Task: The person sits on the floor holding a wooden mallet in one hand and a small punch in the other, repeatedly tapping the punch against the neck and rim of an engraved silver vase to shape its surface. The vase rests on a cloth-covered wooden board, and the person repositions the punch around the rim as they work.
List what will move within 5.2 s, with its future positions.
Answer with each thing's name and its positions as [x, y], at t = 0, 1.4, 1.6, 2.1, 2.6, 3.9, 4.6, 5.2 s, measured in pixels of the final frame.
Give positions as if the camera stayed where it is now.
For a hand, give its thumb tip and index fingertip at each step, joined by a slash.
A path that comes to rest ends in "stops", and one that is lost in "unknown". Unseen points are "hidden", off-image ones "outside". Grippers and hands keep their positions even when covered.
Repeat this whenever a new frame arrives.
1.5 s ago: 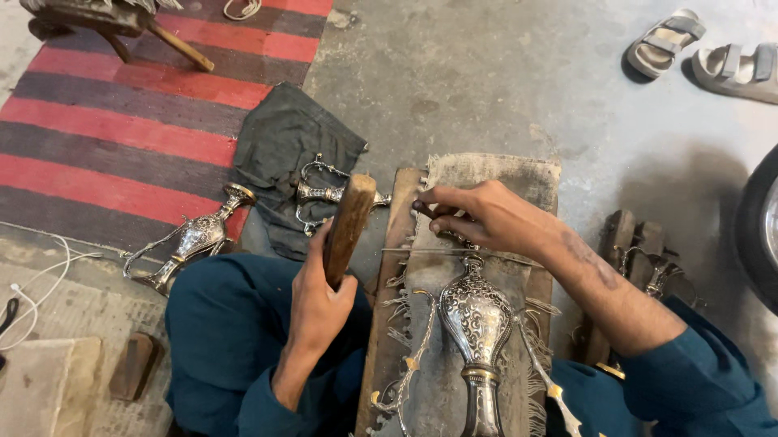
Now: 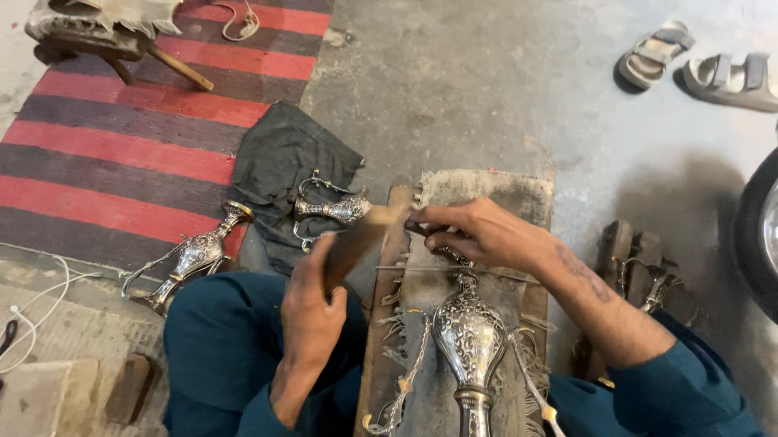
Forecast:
wooden mallet: [340, 257] [333, 245] [352, 251] [350, 247] [349, 249] [343, 256] [337, 243] [334, 242]
small metal punch: [422, 229] [434, 228] stops
left hand: [340, 288]/[323, 236] [341, 280]/[319, 221] [343, 279]/[339, 220] [343, 278]/[343, 222] [341, 274]/[334, 220] [336, 283]/[340, 225] [341, 270]/[336, 215] [340, 265]/[338, 215]
right hand: [431, 245]/[409, 217] [439, 242]/[425, 216] [439, 242]/[424, 217] [437, 241]/[422, 216] [437, 244]/[420, 215] [442, 239]/[428, 212] stops

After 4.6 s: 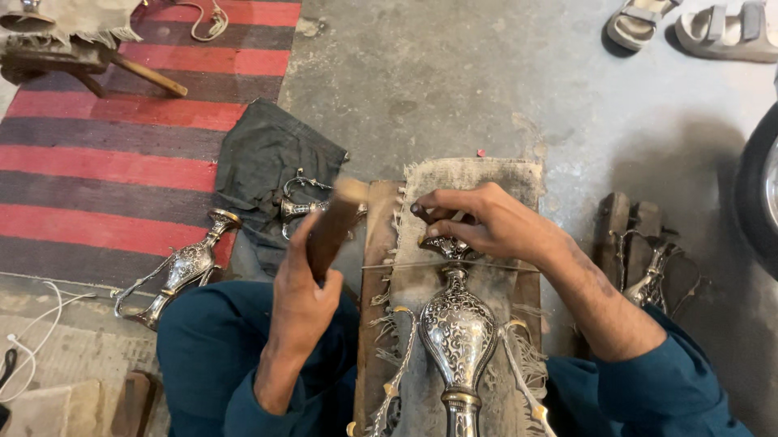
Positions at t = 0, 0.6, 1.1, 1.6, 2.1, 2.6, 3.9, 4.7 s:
wooden mallet: [325, 243] [321, 242] [337, 247] [305, 255] [341, 239] [331, 250] [344, 239] [342, 243]
small metal punch: [425, 217] [427, 218] [427, 218] [438, 214] [434, 222] [436, 216] [438, 222] [439, 227]
left hand: [332, 269]/[319, 214] [330, 264]/[321, 214] [328, 264]/[320, 216] [334, 294]/[314, 240] [341, 278]/[323, 214] [323, 275]/[332, 214] [333, 259]/[338, 202] [327, 257]/[331, 204]

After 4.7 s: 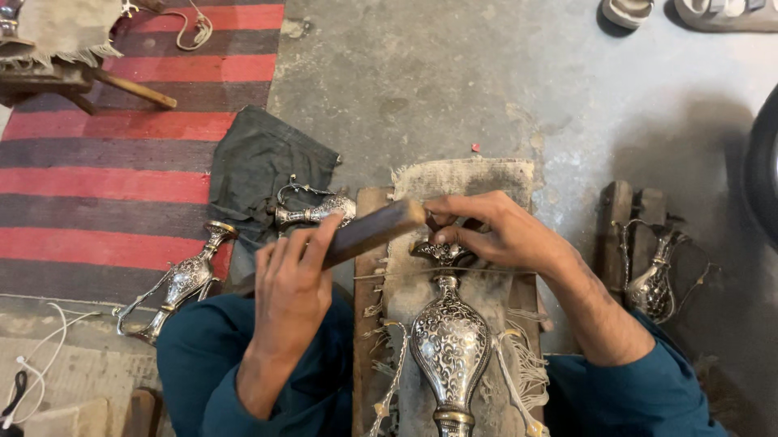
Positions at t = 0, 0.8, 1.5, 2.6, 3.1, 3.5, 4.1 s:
wooden mallet: [337, 246] [328, 232] [341, 230] [345, 239] [336, 237] [331, 240] [358, 234]
small metal punch: [434, 225] [444, 227] [444, 223] hidden hidden [440, 227] [451, 234]
left hand: [322, 262]/[322, 209] [340, 282]/[326, 237] [331, 267]/[325, 205] [321, 252]/[339, 199] [320, 250]/[333, 198] [310, 251]/[333, 201] [335, 263]/[351, 198]
right hand: [440, 238]/[420, 205] [451, 242]/[437, 213] [446, 240]/[437, 209] [443, 240]/[429, 218] [444, 239]/[431, 216] [446, 240]/[432, 212] [455, 246]/[446, 221]

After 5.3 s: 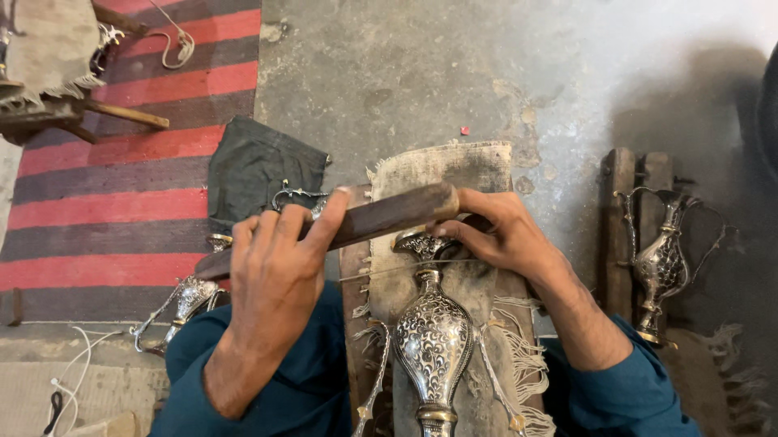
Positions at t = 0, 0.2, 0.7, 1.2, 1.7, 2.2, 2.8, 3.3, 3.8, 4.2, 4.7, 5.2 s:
wooden mallet: [331, 231] [333, 230] [329, 225] [329, 218] [357, 240] [364, 233] [347, 234] [365, 223] [353, 228] [342, 227] [307, 272] [298, 406]
small metal punch: hidden hidden hidden [438, 219] [450, 224] hidden hidden hidden hidden hidden [518, 185] [572, 251]
left hand: [315, 240]/[337, 184] [316, 242]/[336, 185] [317, 240]/[326, 182] [311, 237]/[326, 187] [326, 272]/[334, 209] [311, 242]/[347, 192] [312, 241]/[343, 187] [318, 238]/[344, 187] [316, 239]/[342, 187] [309, 233]/[338, 183] [282, 323]/[289, 266] [319, 369]/[315, 330]
right hand: [442, 229]/[433, 208] [440, 228]/[433, 211] [442, 227]/[434, 209] [443, 230]/[431, 205] [455, 234]/[446, 208] [450, 237]/[441, 212] [450, 234]/[441, 213] [450, 233]/[442, 217] [450, 234]/[441, 219] [451, 235]/[442, 217] [509, 197]/[514, 181] [563, 262]/[558, 250]

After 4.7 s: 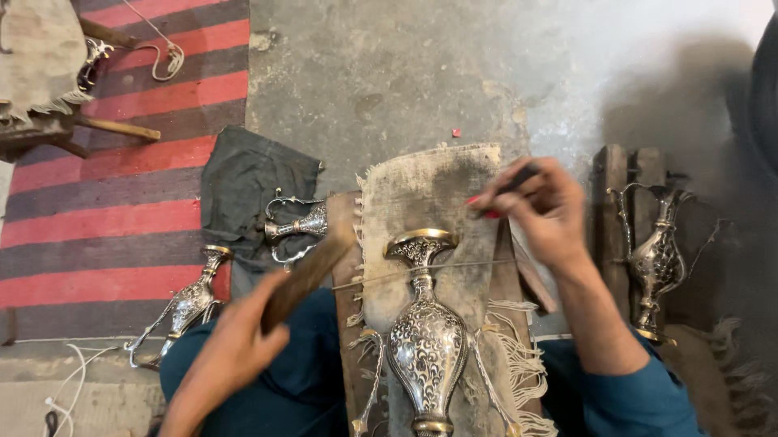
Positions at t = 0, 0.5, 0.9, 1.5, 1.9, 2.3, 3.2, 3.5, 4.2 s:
wooden mallet: [298, 282] [305, 409] stops
small metal punch: [508, 186] [566, 250] hidden hidden hidden hidden hidden hidden hidden
engraved silver vase: [427, 352] [427, 352] [441, 331] [224, 240] [108, 239] [179, 282] [181, 301] [183, 309] [183, 309]
engraved silver vase: [317, 221] [317, 221] [317, 221] [317, 221] [317, 221] [317, 221] [317, 221] [332, 216] [331, 221]
left hand: [278, 333]/[284, 275] [316, 378]/[311, 339] outside/[504, 421] [339, 275]/[372, 216] [26, 244]/[5, 245] [114, 282]/[133, 270] [224, 267]/[217, 243] [322, 220]/[322, 199] [326, 232]/[317, 210]
right hand: [499, 198]/[504, 182] [557, 261]/[552, 249] [518, 251]/[519, 225] [533, 230]/[524, 229] [547, 245]/[521, 243] [559, 254]/[530, 255] [543, 234]/[540, 235] [659, 328]/[629, 322] [512, 429]/[514, 425]

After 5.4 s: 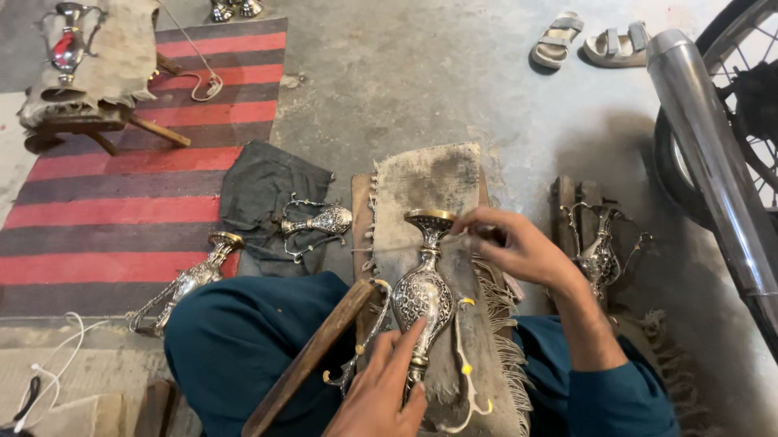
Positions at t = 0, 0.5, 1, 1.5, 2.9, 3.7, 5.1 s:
wooden mallet: [309, 358] [309, 358] [309, 358] [309, 358] hidden hidden [318, 269]
small metal punch: hidden hidden hidden hidden hidden [556, 251] [440, 228]
engraved silver vase: [422, 303] [424, 291] [428, 299] [431, 293] [432, 286] [438, 300] [438, 300]
thin string: [428, 245] [427, 239] [448, 244] [448, 242] [446, 248] [431, 242] [431, 242]
left hand: [419, 387]/[412, 318] [421, 369]/[415, 312] [432, 215]/[440, 204] [437, 216]/[441, 207] [430, 225]/[431, 212] [378, 405]/[366, 366] [316, 324]/[307, 277]
right hand: [472, 240]/[462, 229] [466, 242]/[464, 229] [481, 266]/[479, 246] [487, 261]/[486, 243] [490, 286]/[497, 271] [557, 248]/[567, 227] [438, 238]/[438, 214]

